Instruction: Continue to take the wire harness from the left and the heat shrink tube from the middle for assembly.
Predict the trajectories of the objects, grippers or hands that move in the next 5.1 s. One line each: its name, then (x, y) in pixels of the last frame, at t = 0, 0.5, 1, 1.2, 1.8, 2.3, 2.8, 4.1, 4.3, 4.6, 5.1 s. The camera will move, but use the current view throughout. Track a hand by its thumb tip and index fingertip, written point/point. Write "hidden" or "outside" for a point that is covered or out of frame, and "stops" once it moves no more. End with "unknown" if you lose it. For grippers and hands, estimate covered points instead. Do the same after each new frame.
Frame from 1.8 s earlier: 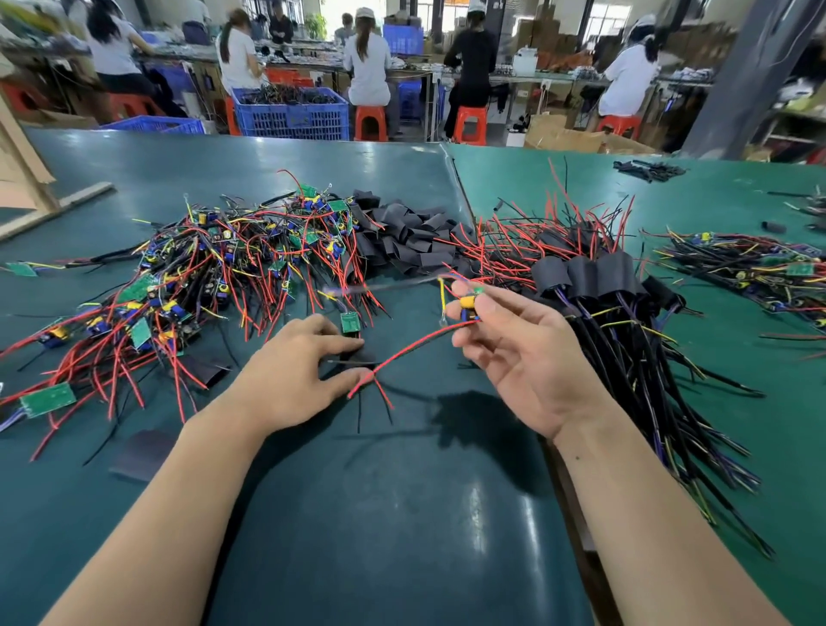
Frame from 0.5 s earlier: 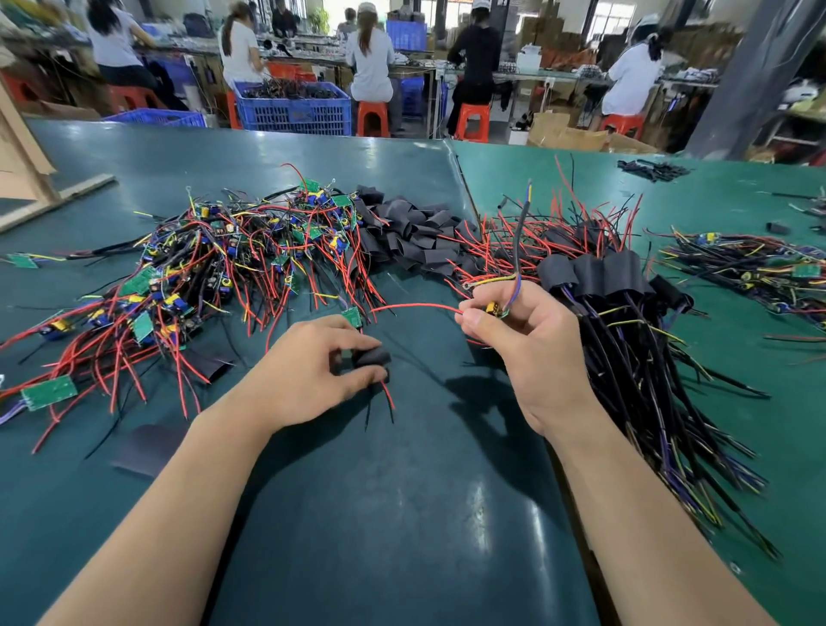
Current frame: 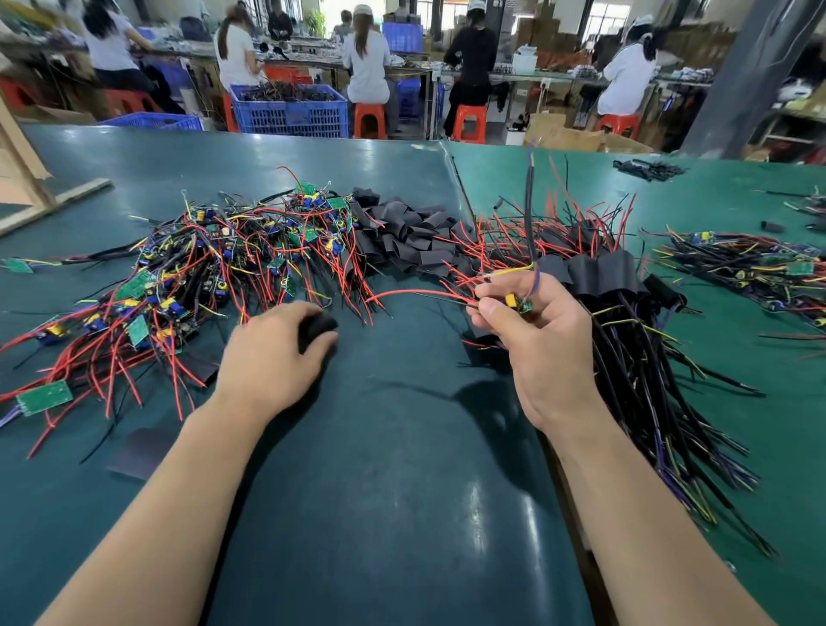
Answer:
wire harness with small circuit board: (518, 302) (525, 305) (508, 313) (514, 309) (505, 315) (465, 325) (449, 317) (430, 333) (429, 327) (432, 328) (424, 327)
black heat shrink tube: (316, 328) (358, 315) (346, 308) (352, 316) (344, 309) (394, 337) (408, 341) (409, 338) (407, 332) stops
left hand: (333, 332)/(319, 314) (373, 333)/(375, 295) (363, 325)/(359, 284) (369, 333)/(370, 294) (360, 324)/(357, 284) (404, 354)/(402, 317) (420, 356)/(417, 319) (420, 351)/(421, 314) (416, 340)/(417, 306) (420, 347)/(415, 311) (416, 348)/(409, 311)
right hand: (481, 304)/(487, 289) (486, 303)/(495, 297) (473, 316)/(476, 311) (478, 314)/(479, 305) (473, 322)/(470, 311) (467, 290)/(449, 297) (460, 305)/(456, 299) (441, 328)/(449, 324) (430, 333)/(442, 322) (438, 316)/(434, 313) (436, 316)/(443, 310)

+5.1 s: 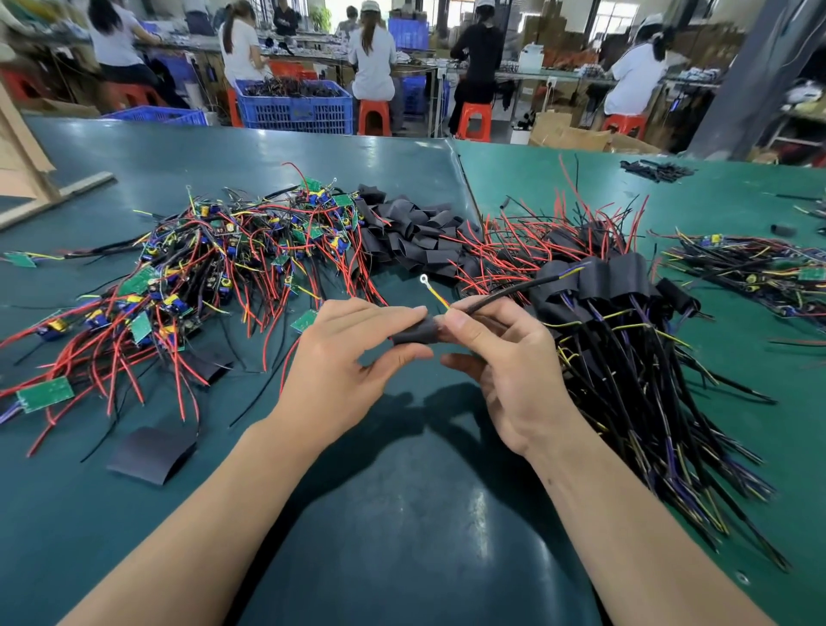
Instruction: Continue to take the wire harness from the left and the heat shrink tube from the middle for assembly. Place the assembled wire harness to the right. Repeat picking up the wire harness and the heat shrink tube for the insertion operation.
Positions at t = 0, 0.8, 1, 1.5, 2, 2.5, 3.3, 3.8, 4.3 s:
wire harness with small circuit board: (434, 329) (431, 325) (433, 327) (434, 328) (469, 294) (665, 291) stops
black heat shrink tube: (416, 332) (410, 326) (413, 329) (414, 329) (451, 292) (657, 273) stops
wire harness with small circuit board: (305, 320) (305, 320) (305, 320) (305, 320) hidden hidden (346, 274) (440, 310) (405, 356)
left hand: (424, 350)/(417, 311) (417, 340)/(407, 309) (419, 342)/(411, 310) (421, 346)/(412, 309) (422, 333)/(391, 265) (374, 305)/(377, 294) (332, 285)/(345, 287) (415, 344)/(417, 351) (377, 334)/(377, 330)
right hand: (445, 318)/(452, 311) (455, 300)/(425, 328) (458, 297)/(422, 323) (449, 308)/(432, 345) (463, 298)/(459, 305) (581, 274)/(564, 279) (450, 320)/(442, 340) (439, 325)/(432, 307) (403, 359)/(396, 346)

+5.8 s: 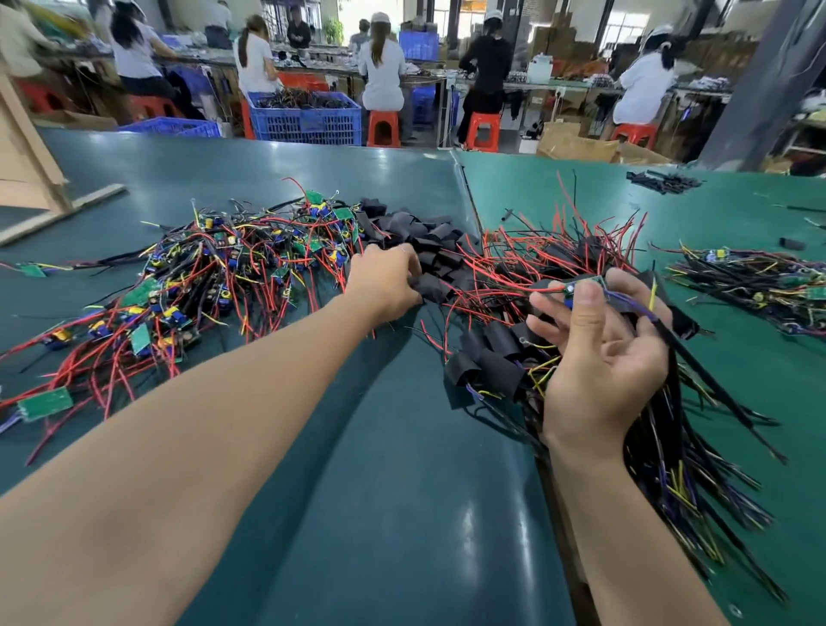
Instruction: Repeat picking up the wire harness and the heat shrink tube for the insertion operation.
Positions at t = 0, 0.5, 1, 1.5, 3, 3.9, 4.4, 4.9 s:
wire harness with small circuit board: (577, 293) (543, 297) (560, 300) (533, 306) (442, 334) (432, 338) (423, 350) (425, 345)
black heat shrink tube: (430, 287) (364, 338) (367, 332) (362, 325) (405, 355) (397, 348) (394, 360) (399, 357)
left hand: (415, 289)/(416, 271) (379, 360)/(360, 318) (384, 353)/(363, 308) (379, 344)/(356, 301) (418, 371)/(406, 328) (412, 361)/(400, 319) (420, 371)/(419, 327) (420, 376)/(410, 329)
right hand: (590, 284)/(611, 278) (511, 297)/(519, 290) (521, 296)/(537, 294) (499, 306)/(512, 304) (456, 318)/(442, 310) (440, 342)/(444, 331) (428, 354)/(432, 339) (427, 354)/(437, 342)

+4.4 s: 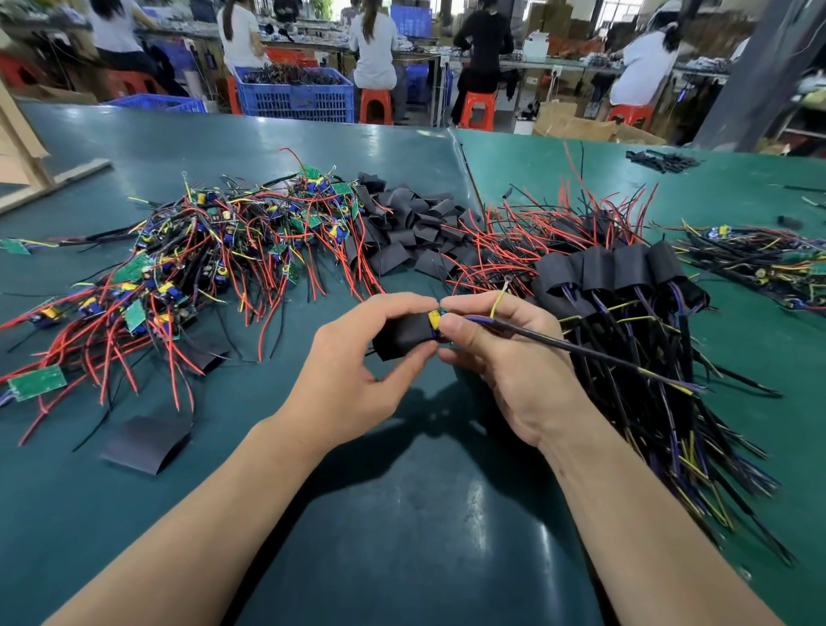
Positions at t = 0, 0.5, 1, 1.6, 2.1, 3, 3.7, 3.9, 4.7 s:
wire harness with small circuit board: (435, 321) (436, 317) (417, 326) (420, 331) (420, 323) (419, 320) (431, 306) stops
black heat shrink tube: (404, 333) (408, 331) (390, 339) (399, 347) (397, 335) (397, 330) (413, 311) stops
left hand: (430, 344)/(430, 299) (431, 349)/(419, 302) (426, 343)/(415, 298) (444, 348)/(426, 299) (441, 349)/(427, 287) (428, 337)/(410, 276) (428, 326)/(402, 259) (414, 325)/(401, 263) (411, 328)/(415, 271)
right hand: (441, 326)/(444, 311) (439, 326)/(449, 313) (424, 331)/(423, 326) (427, 331)/(421, 330) (429, 318)/(417, 317) (450, 284)/(416, 316) (437, 304)/(441, 307) (411, 321)/(437, 305) (425, 307)/(426, 313)

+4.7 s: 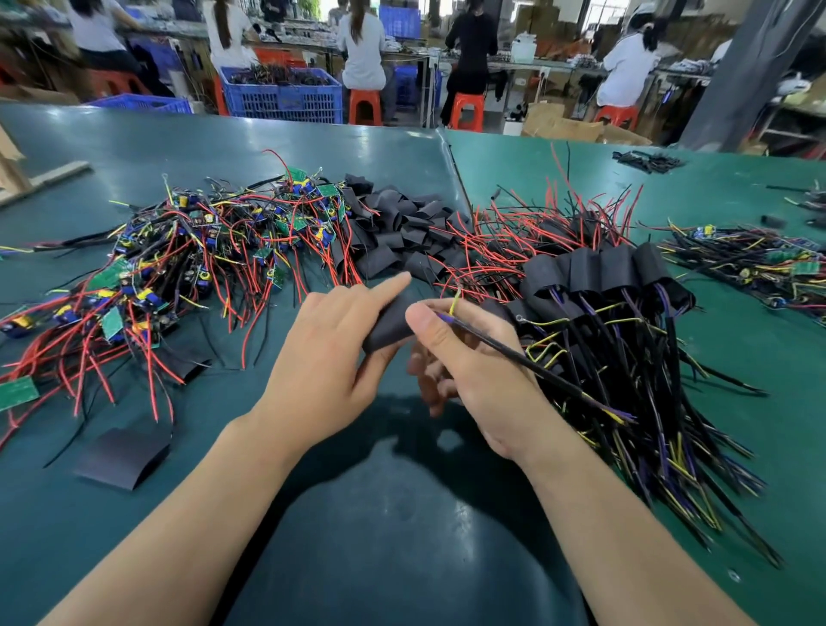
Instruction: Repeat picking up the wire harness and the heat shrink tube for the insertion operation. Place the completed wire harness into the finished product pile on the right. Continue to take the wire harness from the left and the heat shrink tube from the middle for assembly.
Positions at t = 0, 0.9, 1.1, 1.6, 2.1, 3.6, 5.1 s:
wire harness with small circuit board: (419, 310) (618, 326) (563, 288) (585, 286) (585, 294) (585, 294) hidden
black heat shrink tube: (398, 316) (608, 308) (545, 276) (576, 269) stops
wire harness with small circuit board: hidden hidden hidden hidden hidden (446, 308) (535, 292)
left hand: (396, 333)/(400, 275) (381, 314)/(381, 283) (379, 312)/(379, 283) (377, 310)/(379, 285) (377, 318)/(379, 300) (398, 367)/(438, 354) (377, 322)/(378, 285)
right hand: (409, 312)/(411, 318) (469, 284)/(453, 313) (594, 247)/(566, 263) (657, 276)/(656, 285) (479, 290)/(478, 338) (453, 279)/(423, 307) (504, 287)/(497, 271)

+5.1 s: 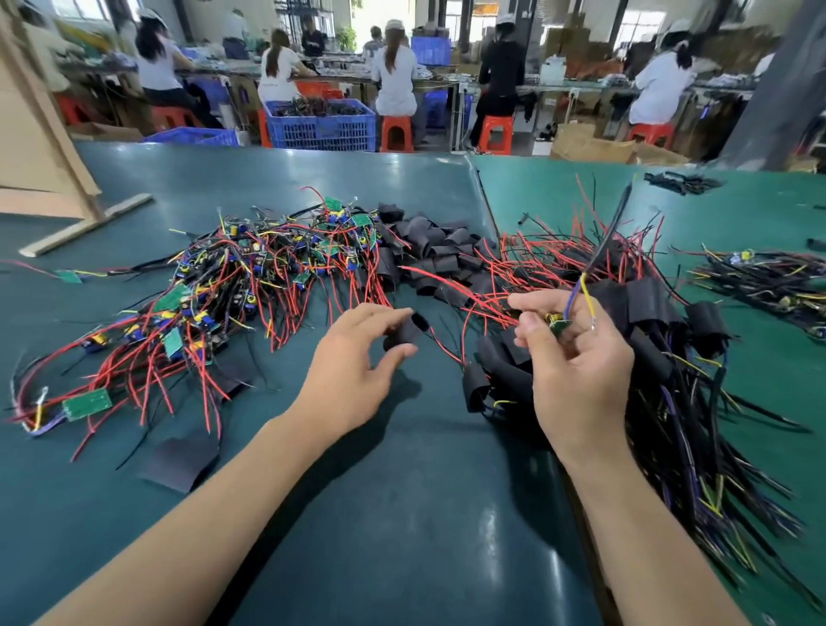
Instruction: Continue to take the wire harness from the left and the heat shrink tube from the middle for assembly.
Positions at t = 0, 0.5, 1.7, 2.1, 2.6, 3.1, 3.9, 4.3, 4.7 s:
wire harness with small circuit board: (558, 323) (531, 333) (478, 356) (454, 345) (449, 347) (445, 355) (444, 344) (447, 355) (576, 285)
black heat shrink tube: (405, 330) (367, 328) (419, 365) (417, 357) (420, 356) (423, 360) (423, 347) (427, 355) (563, 269)
left hand: (406, 346)/(408, 311) (367, 344)/(366, 305) (422, 379)/(421, 338) (418, 371)/(421, 334) (419, 370)/(424, 335) (425, 371)/(427, 339) (417, 362)/(415, 332) (413, 362)/(419, 338) (395, 340)/(397, 319)
right hand: (528, 317)/(520, 302) (507, 332)/(495, 321) (472, 335)/(472, 313) (474, 349)/(477, 327) (463, 352)/(469, 335) (446, 350)/(449, 337) (472, 316)/(446, 334) (459, 341)/(438, 327) (578, 281)/(565, 294)

